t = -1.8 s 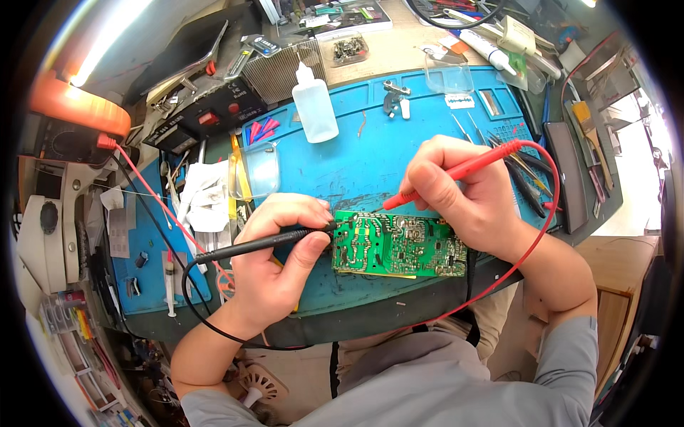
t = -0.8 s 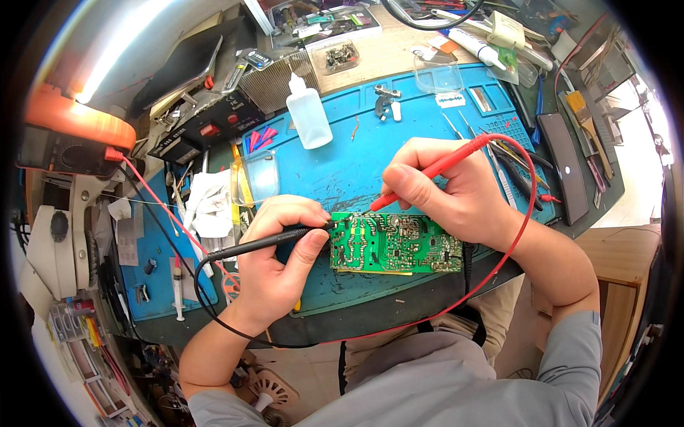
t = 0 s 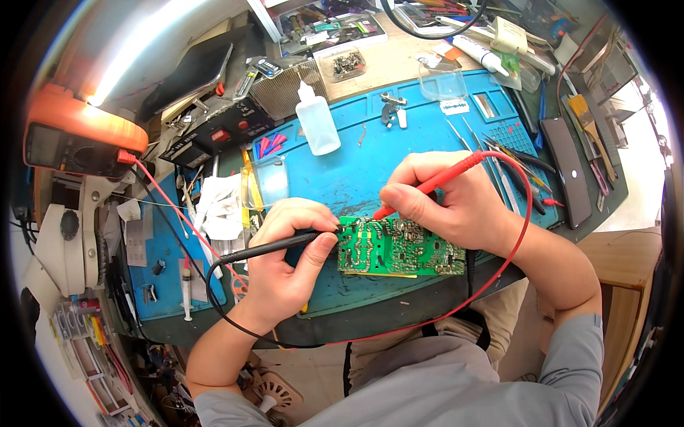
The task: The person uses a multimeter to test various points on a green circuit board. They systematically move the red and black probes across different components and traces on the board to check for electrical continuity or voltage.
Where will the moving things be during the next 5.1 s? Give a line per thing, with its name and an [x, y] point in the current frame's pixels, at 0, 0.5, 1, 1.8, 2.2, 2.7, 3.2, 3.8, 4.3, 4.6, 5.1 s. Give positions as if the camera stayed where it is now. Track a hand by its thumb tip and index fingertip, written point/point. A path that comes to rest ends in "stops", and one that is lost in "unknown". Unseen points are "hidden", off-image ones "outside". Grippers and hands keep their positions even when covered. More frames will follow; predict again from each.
black multimeter probe: [278, 246] [297, 238] [298, 235] [283, 240] [282, 242] [281, 242] [283, 242] [296, 235] [295, 237] [284, 239] [281, 239]
right hand: [383, 197]/[392, 202] [391, 203]/[395, 206] [393, 201]/[399, 204] [384, 206]/[393, 203] [381, 208]/[391, 203] [380, 208]/[390, 204] [388, 197]/[398, 202] [396, 193]/[409, 206] [394, 196]/[407, 208] [390, 199]/[401, 204] [391, 197]/[400, 206]

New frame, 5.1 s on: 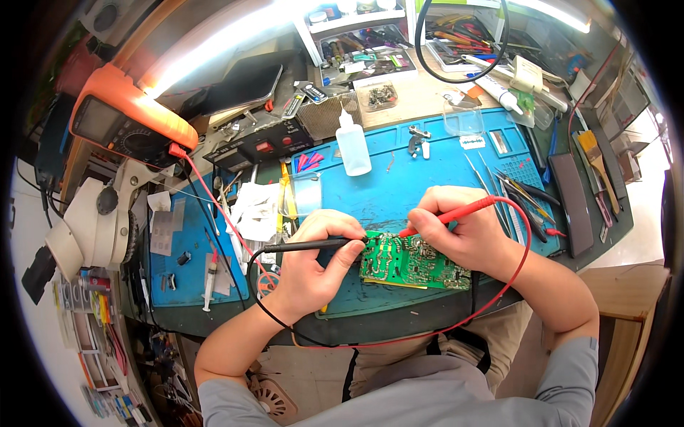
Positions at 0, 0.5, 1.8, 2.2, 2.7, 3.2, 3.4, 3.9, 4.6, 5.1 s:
red multimeter probe: [447, 217] [461, 216] [313, 252] [313, 250] [313, 253] [320, 251] [327, 250] [328, 249] [317, 252] [325, 248]
black multimeter probe: [313, 244] [326, 275] [455, 217] [448, 221] [447, 222] [452, 223] stops
left hand: [362, 246]/[356, 238] [371, 260]/[357, 225] [357, 253]/[356, 238] [358, 253]/[357, 238] [359, 253]/[357, 239] [362, 253]/[363, 240] stops
right hand: [414, 217]/[421, 226] [412, 231]/[424, 216] [408, 225]/[412, 225] [403, 226]/[413, 228] [403, 227]/[410, 228] [406, 228]/[415, 229] [409, 230]/[419, 231] [409, 228]/[420, 230] [408, 224]/[418, 229] [413, 223]/[425, 230]

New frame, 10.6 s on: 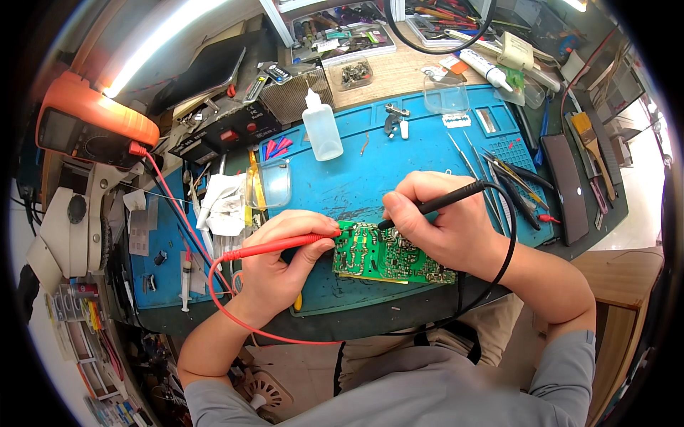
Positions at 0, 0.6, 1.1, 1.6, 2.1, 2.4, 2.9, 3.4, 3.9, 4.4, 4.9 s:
red multimeter probe: hidden [281, 245] [297, 240] [301, 237] [299, 235] [294, 237] [286, 240] stops

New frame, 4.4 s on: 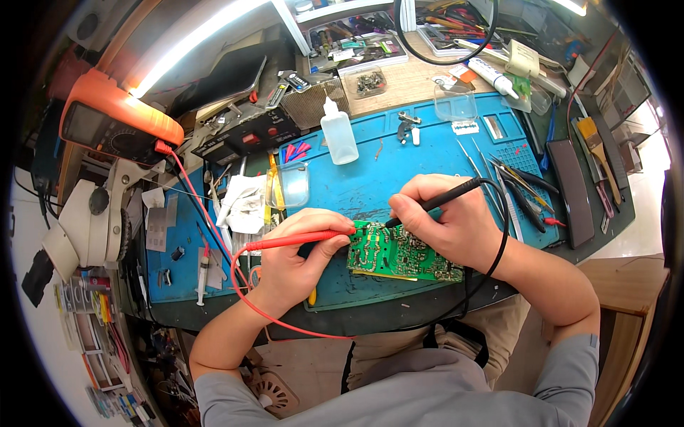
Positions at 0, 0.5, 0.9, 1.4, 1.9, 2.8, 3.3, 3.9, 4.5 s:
red multimeter probe: [299, 239] [299, 238] [298, 239] [317, 303] [429, 391] hidden hidden hidden hidden
black multimeter probe: [433, 203] [433, 203] [432, 203] [459, 227] [448, 393] hidden hidden hidden hidden
black power cord: hidden hidden hidden hidden [283, 304] [283, 304] [310, 342] [290, 367] [266, 377]
left hand: [346, 239]/[347, 228] [347, 238]/[346, 227] [346, 238]/[345, 227] [351, 256]/[346, 245] [374, 366]/[374, 365] [282, 324]/[269, 323] [316, 341]/[314, 340] [290, 363]/[295, 362] [228, 383]/[232, 378]
right hand: [392, 206]/[401, 210] [392, 207]/[401, 212] [393, 206]/[400, 213] [413, 232]/[412, 192] [420, 413]/[417, 393] [431, 325]/[434, 321] [421, 319]/[423, 307] [385, 341]/[384, 332] [310, 385]/[303, 373]

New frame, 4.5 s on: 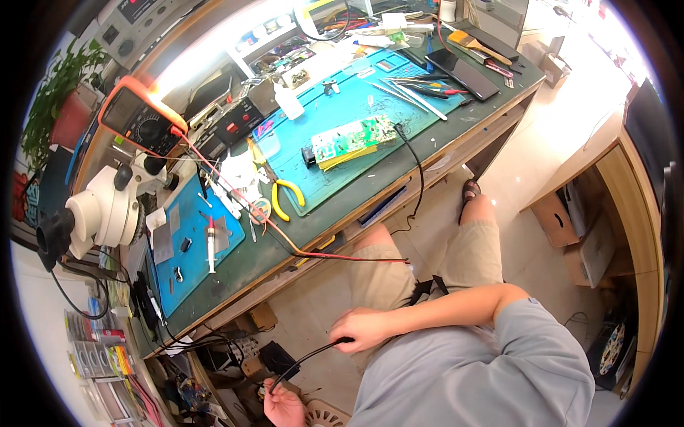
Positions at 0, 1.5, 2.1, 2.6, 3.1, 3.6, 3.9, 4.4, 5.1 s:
green circuit board: [353, 141] [362, 131] [341, 125] [338, 134] [332, 144] [355, 138] stops
black power cord: [297, 364] [300, 309] [343, 291] [333, 301] [314, 300] [306, 306] [292, 302] stops
left hand: [262, 390]/[264, 381] [298, 181]/[290, 169] [311, 157]/[308, 156] [309, 162]/[301, 159] [306, 166]/[299, 160] [303, 171]/[299, 160] [296, 176]/[290, 159] [224, 321]/[212, 311] [153, 209]/[152, 209]
right hand: [343, 352]/[332, 344] [323, 162]/[307, 144] [336, 142]/[306, 128] [331, 153]/[301, 135] [325, 163]/[297, 142] [321, 166]/[294, 143] [307, 175]/[281, 142] [372, 271]/[367, 250] [408, 246]/[408, 246]

